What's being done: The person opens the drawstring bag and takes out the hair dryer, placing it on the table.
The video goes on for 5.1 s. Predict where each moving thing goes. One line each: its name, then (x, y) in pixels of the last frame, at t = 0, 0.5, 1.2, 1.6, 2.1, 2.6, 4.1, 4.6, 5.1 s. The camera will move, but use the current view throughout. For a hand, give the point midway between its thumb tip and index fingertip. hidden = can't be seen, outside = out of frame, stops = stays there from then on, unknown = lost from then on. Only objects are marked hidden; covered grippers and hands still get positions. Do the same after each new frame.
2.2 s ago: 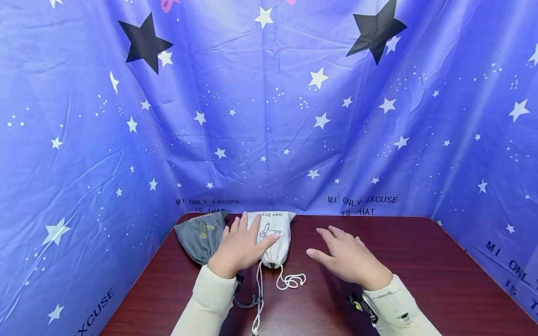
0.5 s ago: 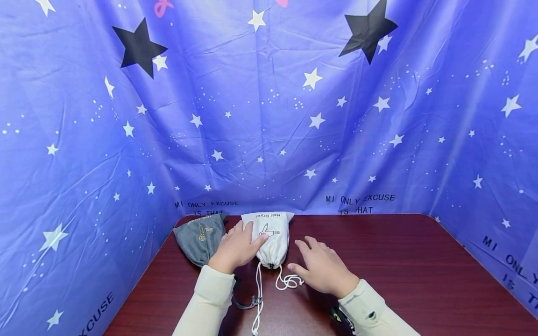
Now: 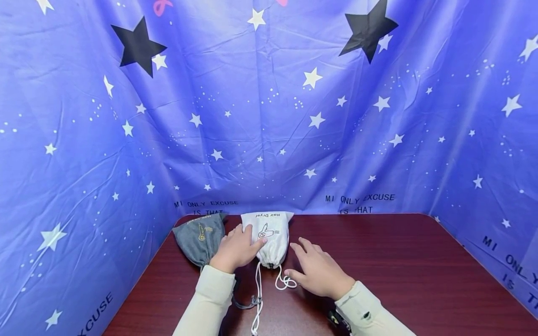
left hand: (264, 234) (266, 238) (268, 241) (268, 242) (269, 243) (271, 245) (274, 245) (276, 242) (281, 246)
right hand: (296, 258) (291, 264) (287, 270) (287, 270) (287, 272) (288, 273) (286, 262) (281, 256) (284, 262)

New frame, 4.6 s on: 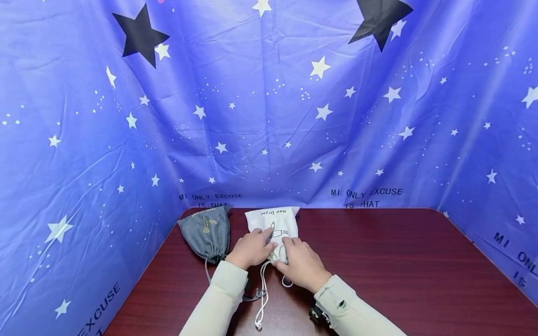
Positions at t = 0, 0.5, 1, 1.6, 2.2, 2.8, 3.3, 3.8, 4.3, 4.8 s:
white drawstring bag: (275, 231) (277, 233) (280, 235) (283, 237) (287, 240) (290, 242) (291, 243) (294, 246) (297, 248) (300, 250)
left hand: (281, 237) (286, 241) (288, 244) (292, 247) (295, 249) (299, 252) (300, 253) (303, 254) (306, 257) (309, 260)
right hand: (286, 251) (289, 256) (292, 261) (297, 263) (300, 264) (304, 268) (305, 269) (308, 271) (310, 275) (315, 279)

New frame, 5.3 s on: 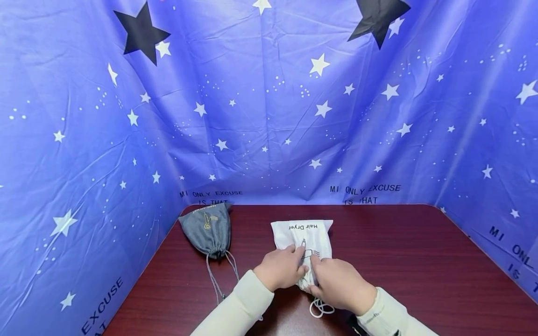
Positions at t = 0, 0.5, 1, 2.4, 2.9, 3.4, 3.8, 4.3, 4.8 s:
left hand: (312, 257) (310, 261) (307, 279) (309, 275) (310, 270) (310, 265) (308, 258) (308, 253) (307, 252)
right hand: (319, 278) (324, 283) (329, 289) (330, 285) (332, 277) (332, 272) (330, 266) (327, 258) (327, 256)

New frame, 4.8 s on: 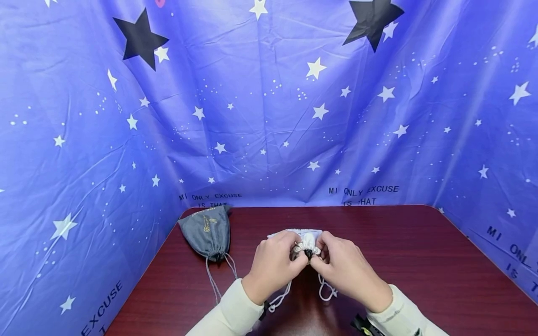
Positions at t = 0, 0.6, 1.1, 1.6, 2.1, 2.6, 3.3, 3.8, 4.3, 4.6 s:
left hand: (305, 253) (305, 253) (305, 253) (304, 252) (303, 252) (302, 251) (300, 249) (300, 248) stops

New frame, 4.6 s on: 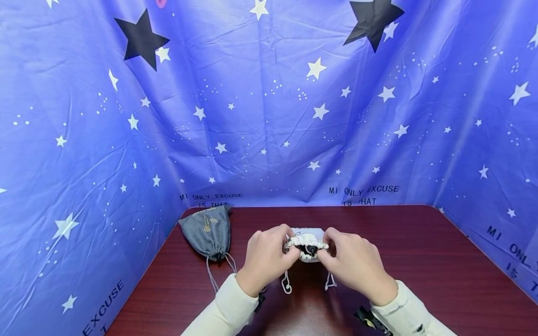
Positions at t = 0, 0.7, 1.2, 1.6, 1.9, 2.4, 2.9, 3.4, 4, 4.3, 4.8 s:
left hand: (299, 244) (298, 242) (297, 241) (295, 240) (294, 240) (292, 239) (291, 238) stops

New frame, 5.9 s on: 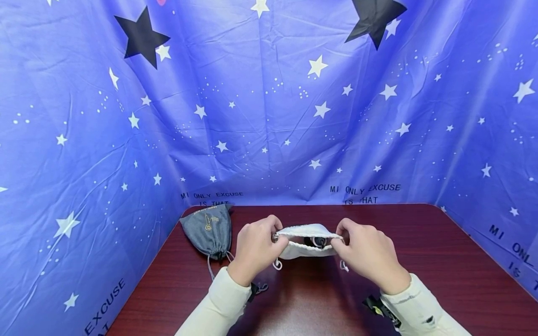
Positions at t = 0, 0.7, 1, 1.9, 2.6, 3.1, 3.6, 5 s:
right hand: (346, 241) (348, 241) (350, 241) (352, 240) (352, 240) (353, 238) (355, 240) (358, 242)

